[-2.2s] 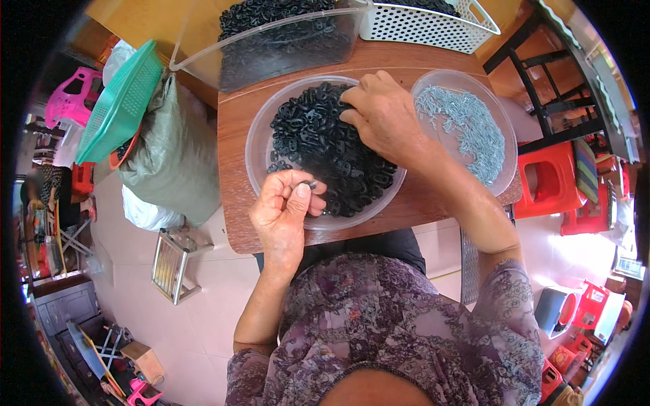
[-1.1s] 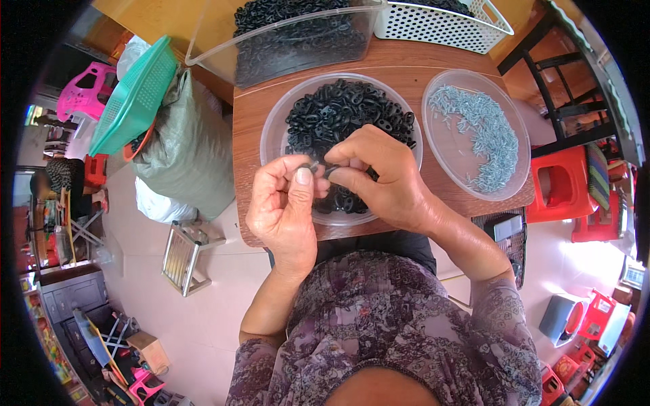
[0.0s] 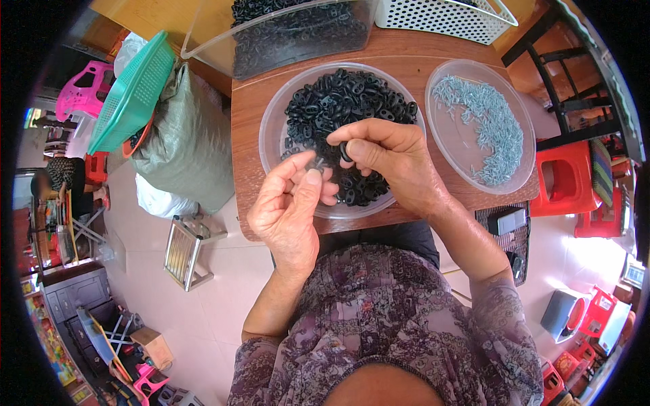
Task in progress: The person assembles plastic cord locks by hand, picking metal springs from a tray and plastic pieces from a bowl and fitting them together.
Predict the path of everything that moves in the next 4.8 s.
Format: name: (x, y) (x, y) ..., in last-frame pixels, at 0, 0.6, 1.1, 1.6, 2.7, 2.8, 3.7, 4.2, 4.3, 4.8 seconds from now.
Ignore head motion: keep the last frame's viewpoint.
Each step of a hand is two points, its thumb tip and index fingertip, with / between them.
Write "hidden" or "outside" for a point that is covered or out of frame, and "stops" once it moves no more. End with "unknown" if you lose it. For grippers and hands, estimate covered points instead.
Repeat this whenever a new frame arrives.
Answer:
black plastic cord lock piece: (316, 166) (324, 169) (324, 168) (329, 167) (333, 159) (333, 161) (337, 166) (339, 172) (337, 175) (347, 177)
black plastic cord lock piece: (345, 151) (333, 158) (329, 161) (331, 159) (334, 157) (334, 159) (337, 164) (340, 170) (339, 173) (349, 176)
left hand: (314, 171)/(307, 153) (324, 176)/(315, 159) (323, 171)/(313, 156) (329, 172)/(318, 155) (322, 163)/(320, 144) (323, 166)/(322, 144) (332, 171)/(321, 147) (329, 181)/(321, 156) (327, 185)/(323, 161) (335, 186)/(331, 167)
right hand: (350, 148)/(336, 142) (343, 156)/(333, 148) (341, 161)/(334, 152) (346, 155)/(342, 152) (344, 176)/(345, 152) (345, 176)/(346, 152) (344, 182)/(347, 154) (344, 187)/(350, 166) (342, 192)/(348, 173) (351, 186)/(356, 166)

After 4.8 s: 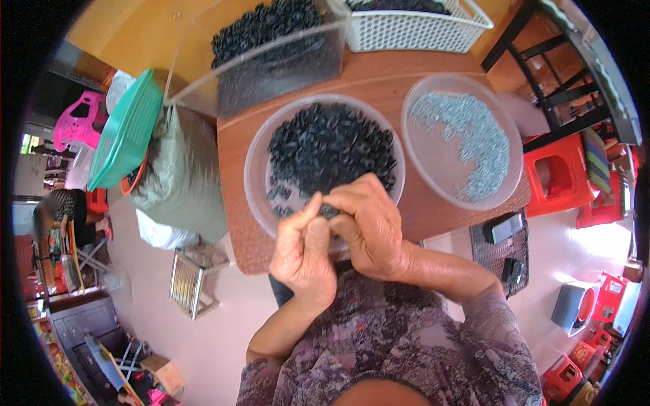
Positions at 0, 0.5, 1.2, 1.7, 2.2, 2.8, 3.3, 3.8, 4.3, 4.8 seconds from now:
black plastic cord lock piece: hidden hidden hidden (300, 200) (315, 209) (328, 192) (330, 197) (322, 194) (314, 192) (318, 197)
left hand: (317, 221)/(312, 202) (256, 190)/(251, 173) (268, 199)/(276, 187) (302, 205)/(296, 191) (313, 212)/(312, 199) (326, 193)/(324, 182) (331, 199)/(328, 178) (325, 198)/(322, 185) (310, 194)/(313, 188) (315, 200)/(317, 193)
right hand: (333, 219)/(333, 201) (437, 7)/(437, 1) (456, 113)/(456, 105) (435, 139)/(432, 133) (420, 141)/(423, 139) (377, 186)/(376, 177) (341, 189)/(339, 186) (337, 189)/(331, 183) (344, 189)/(337, 179) (340, 196)/(332, 182)

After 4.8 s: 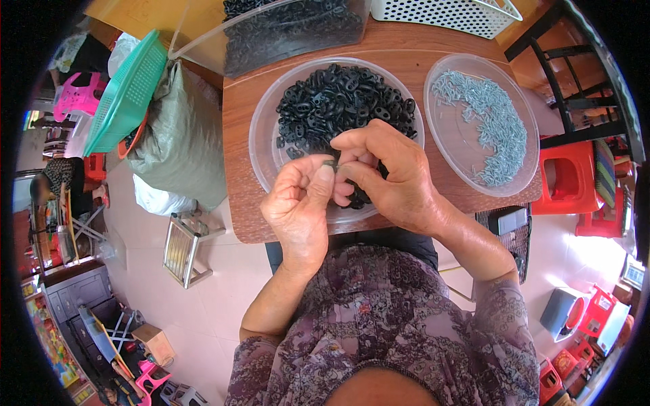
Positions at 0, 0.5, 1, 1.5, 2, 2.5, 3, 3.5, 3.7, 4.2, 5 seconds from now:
black plastic cord lock piece: (329, 164) (331, 165) (324, 157) (327, 168) (288, 165) (293, 163) (298, 160) (302, 158) (304, 155) (307, 156) (318, 170)
small metal spring: (336, 167) (338, 164) (331, 157) (313, 159) (296, 161) (300, 159) (304, 156) (309, 153) (310, 151) (313, 152) hidden
black plastic cord lock piece: hidden hidden hidden hidden hidden hidden hidden (326, 165) (323, 175) (318, 190) (335, 152)
left hand: (326, 167)/(329, 159) (330, 168)/(332, 163) (323, 159)/(325, 155) (331, 174)/(329, 163) (288, 168)/(288, 154) unknown
right hand: (354, 165)/(346, 149) (351, 163)/(342, 151) (345, 160)/(346, 155) (341, 171)/(343, 169) (409, 135)/(408, 124) (375, 164)/(365, 160) (369, 161)/(369, 159) (341, 172)/(339, 164) (337, 175)/(335, 167) (340, 192)/(327, 178) (342, 143)/(340, 141)

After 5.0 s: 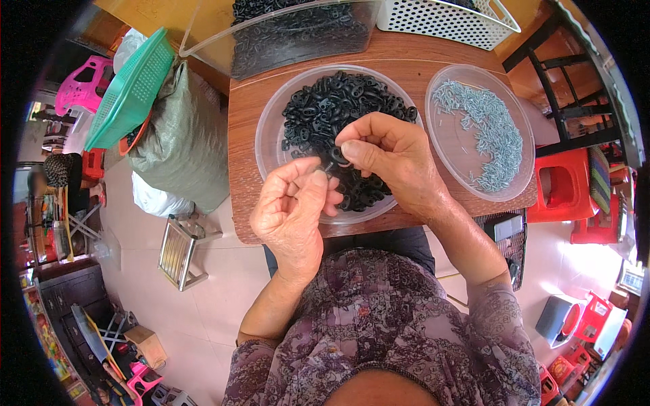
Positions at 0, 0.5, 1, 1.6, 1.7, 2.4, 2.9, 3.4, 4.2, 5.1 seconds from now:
black plastic cord lock piece: (323, 172) (321, 172) (322, 172) (322, 169) (322, 169) (330, 166) (336, 169) (333, 174) (335, 182) (332, 187)
black plastic cord lock piece: (339, 155) (333, 158) (330, 160) (324, 163) (325, 163) (331, 164) (337, 167) (333, 172) (336, 180) (333, 186)
left hand: (318, 174)/(313, 161) (318, 174)/(310, 163) (319, 176)/(311, 164) (317, 174)/(311, 163) (319, 174)/(310, 162) (325, 169)/(324, 152) (328, 176)/(324, 151) (326, 183)/(318, 158) (323, 196)/(315, 173) (320, 202)/(316, 177)
right hand: (347, 147)/(344, 145) (341, 149)/(337, 148) (337, 150)/(336, 149) (339, 159)/(337, 156) (339, 161)/(335, 156) (347, 178)/(340, 158) (349, 185)/(349, 156) (346, 188)/(347, 161) (340, 195)/(347, 171) (337, 200)/(338, 178)

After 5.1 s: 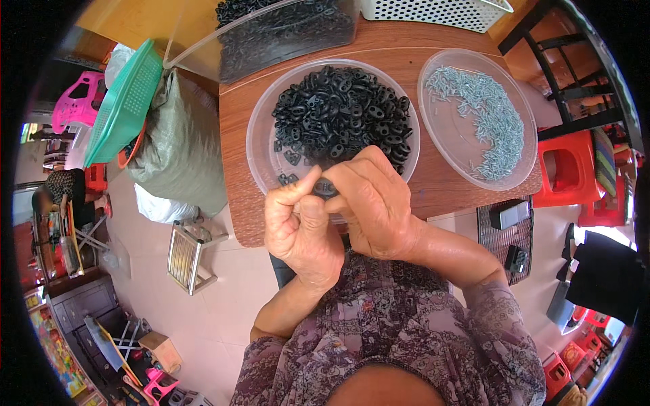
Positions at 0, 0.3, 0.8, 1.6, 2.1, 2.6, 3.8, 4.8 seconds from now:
black plastic cord lock piece: (324, 188) (330, 181) (398, 48) hidden hidden hidden hidden hidden
black plastic cord lock piece: (325, 187) (331, 180) (398, 48) hidden hidden hidden hidden hidden
black plastic cord lock piece: hidden hidden hidden hidden (289, 156) (317, 164) (332, 175) (329, 180)
left hand: (312, 204)/(308, 178) (317, 194)/(316, 181) (252, 162)/(245, 147) (280, 186)/(284, 172) (286, 167)/(289, 140) (314, 164)/(314, 156) (330, 178)/(325, 161) (324, 186)/(320, 158)
right hand: (331, 200)/(330, 178) (334, 194)/(336, 174) (415, 55)/(411, 48) (482, 71)/(481, 71) (437, 114)/(432, 110) (449, 115)/(450, 110) (349, 172)/(350, 160) (342, 184)/(338, 166)

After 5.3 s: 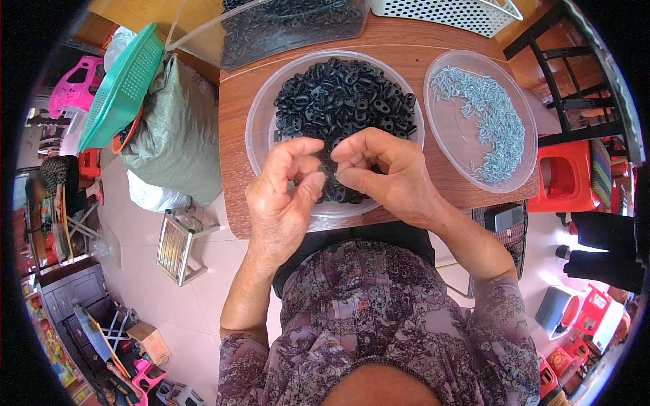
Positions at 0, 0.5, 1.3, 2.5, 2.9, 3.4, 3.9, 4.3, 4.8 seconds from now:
black plastic cord lock piece: (324, 171) (326, 171) (329, 175) (323, 170) (324, 173) (323, 172) (311, 166) (292, 140) (297, 138)
small metal spring: hidden hidden hidden (329, 174) (328, 173) (329, 175) (317, 166) (298, 136) (305, 132)
black plastic cord lock piece: hidden hidden hidden hidden hidden hidden hidden (328, 134) (314, 145)
left hand: (325, 177)/(313, 146) (325, 179)/(318, 146) (322, 181)/(324, 153) (323, 173)/(311, 145) (325, 178)/(312, 152) (322, 175)/(323, 154) (314, 170)/(309, 152) (292, 144)/(286, 126) (304, 141)/(298, 127)

